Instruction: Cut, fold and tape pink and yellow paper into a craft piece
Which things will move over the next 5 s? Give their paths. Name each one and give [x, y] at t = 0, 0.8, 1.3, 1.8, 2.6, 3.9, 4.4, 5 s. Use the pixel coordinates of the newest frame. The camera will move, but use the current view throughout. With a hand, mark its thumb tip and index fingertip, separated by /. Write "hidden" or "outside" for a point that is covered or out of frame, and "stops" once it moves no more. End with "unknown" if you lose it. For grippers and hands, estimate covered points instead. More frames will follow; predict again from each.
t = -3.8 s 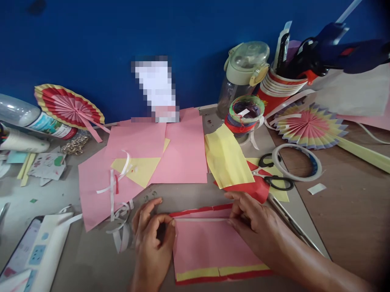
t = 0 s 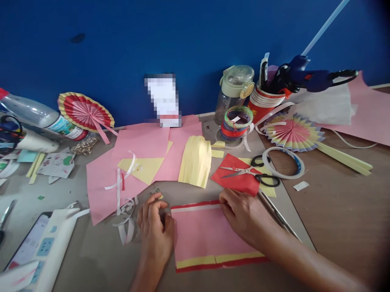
pink paper sheet with red and yellow borders: [212, 235] [212, 235] [208, 241] [208, 255] [196, 280] [227, 206] [226, 204] [234, 210]
white double-sided tape strip: [196, 208] [198, 209] [194, 212] [201, 220] [184, 230] [212, 183] [213, 183] [222, 189]
left hand: [164, 214]/[166, 208] [168, 214]/[170, 202] [176, 217]/[174, 221] [178, 219]/[173, 217] [152, 245]/[146, 202] [181, 218]/[182, 216] [180, 222]/[188, 220] [181, 218]/[186, 216]
right hand: [228, 202]/[229, 210] [227, 201]/[226, 208] [206, 232]/[198, 215] [204, 233]/[196, 200] [212, 223]/[196, 205] [194, 219]/[186, 227] [195, 218]/[192, 229] [193, 214]/[189, 225]

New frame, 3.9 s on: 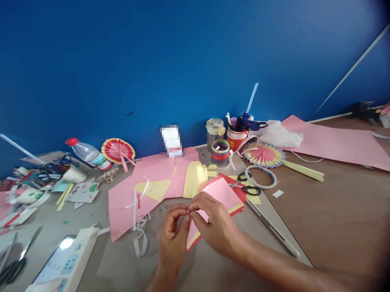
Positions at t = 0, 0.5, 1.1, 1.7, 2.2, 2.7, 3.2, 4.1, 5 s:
pink paper sheet with red and yellow borders: [217, 203] [217, 202] [222, 206] [223, 207] [225, 211] [223, 222] [223, 223] stops
white double-sided tape strip: [205, 187] [206, 188] [212, 191] [213, 191] [216, 194] [223, 199] [224, 199] [225, 199] hidden

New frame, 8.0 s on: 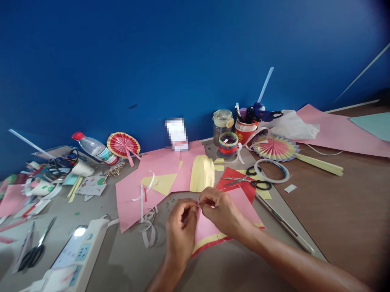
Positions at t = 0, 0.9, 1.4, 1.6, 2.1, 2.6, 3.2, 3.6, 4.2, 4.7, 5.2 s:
pink paper sheet with red and yellow borders: [227, 216] [227, 218] [230, 208] [231, 208] [231, 211] [228, 206] [228, 207] [226, 209] [227, 206] [225, 205] [224, 204]
right hand: [205, 206]/[203, 208] [202, 205]/[201, 209] [203, 209]/[206, 216] stops

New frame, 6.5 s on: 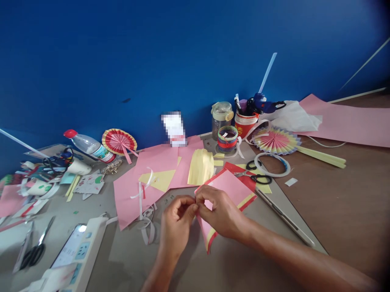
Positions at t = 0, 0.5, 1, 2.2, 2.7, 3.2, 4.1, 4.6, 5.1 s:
pink paper sheet with red and yellow borders: [224, 199] [224, 195] [223, 194] [226, 199] [220, 206] [217, 210] [222, 222] [221, 224] [226, 225]
white double-sided tape strip: [210, 182] [206, 181] [205, 182] [209, 181] [238, 171] [296, 170] [293, 172] stops
left hand: [196, 204]/[196, 206] [192, 202]/[194, 203] [190, 204]/[193, 200] [191, 203]/[191, 207] [183, 197]/[179, 201] [181, 196]/[177, 199] [179, 202]/[178, 191] [176, 200]/[178, 194] [200, 239]/[213, 231]
right hand: [201, 206]/[204, 211] [203, 203]/[205, 208] [202, 202]/[203, 207] [201, 203]/[202, 207] [267, 185]/[268, 190] [331, 163]/[337, 174] [246, 263]/[239, 238] [250, 255]/[248, 248] [238, 203]/[232, 202]

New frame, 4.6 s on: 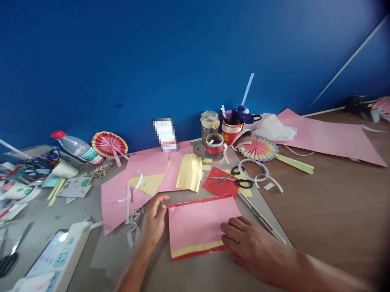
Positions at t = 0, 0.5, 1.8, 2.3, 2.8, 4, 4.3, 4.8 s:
creased yellow paper sheet: [190, 173] [190, 173] [187, 204] [191, 207] [180, 200] [203, 226] [202, 235] [200, 230]
left hand: [163, 204]/[166, 198] [184, 241]/[197, 233] [176, 202]/[182, 198] [174, 203]/[179, 202] [171, 200]/[173, 200] [187, 219]/[188, 214] [172, 229]/[161, 214] [171, 234]/[178, 234]
right hand: [230, 255]/[229, 248] [220, 206]/[215, 205] [202, 195]/[200, 179] [207, 204]/[204, 198] [191, 222]/[187, 214] [208, 201]/[209, 203] [215, 211]/[210, 194] [213, 214]/[206, 212]

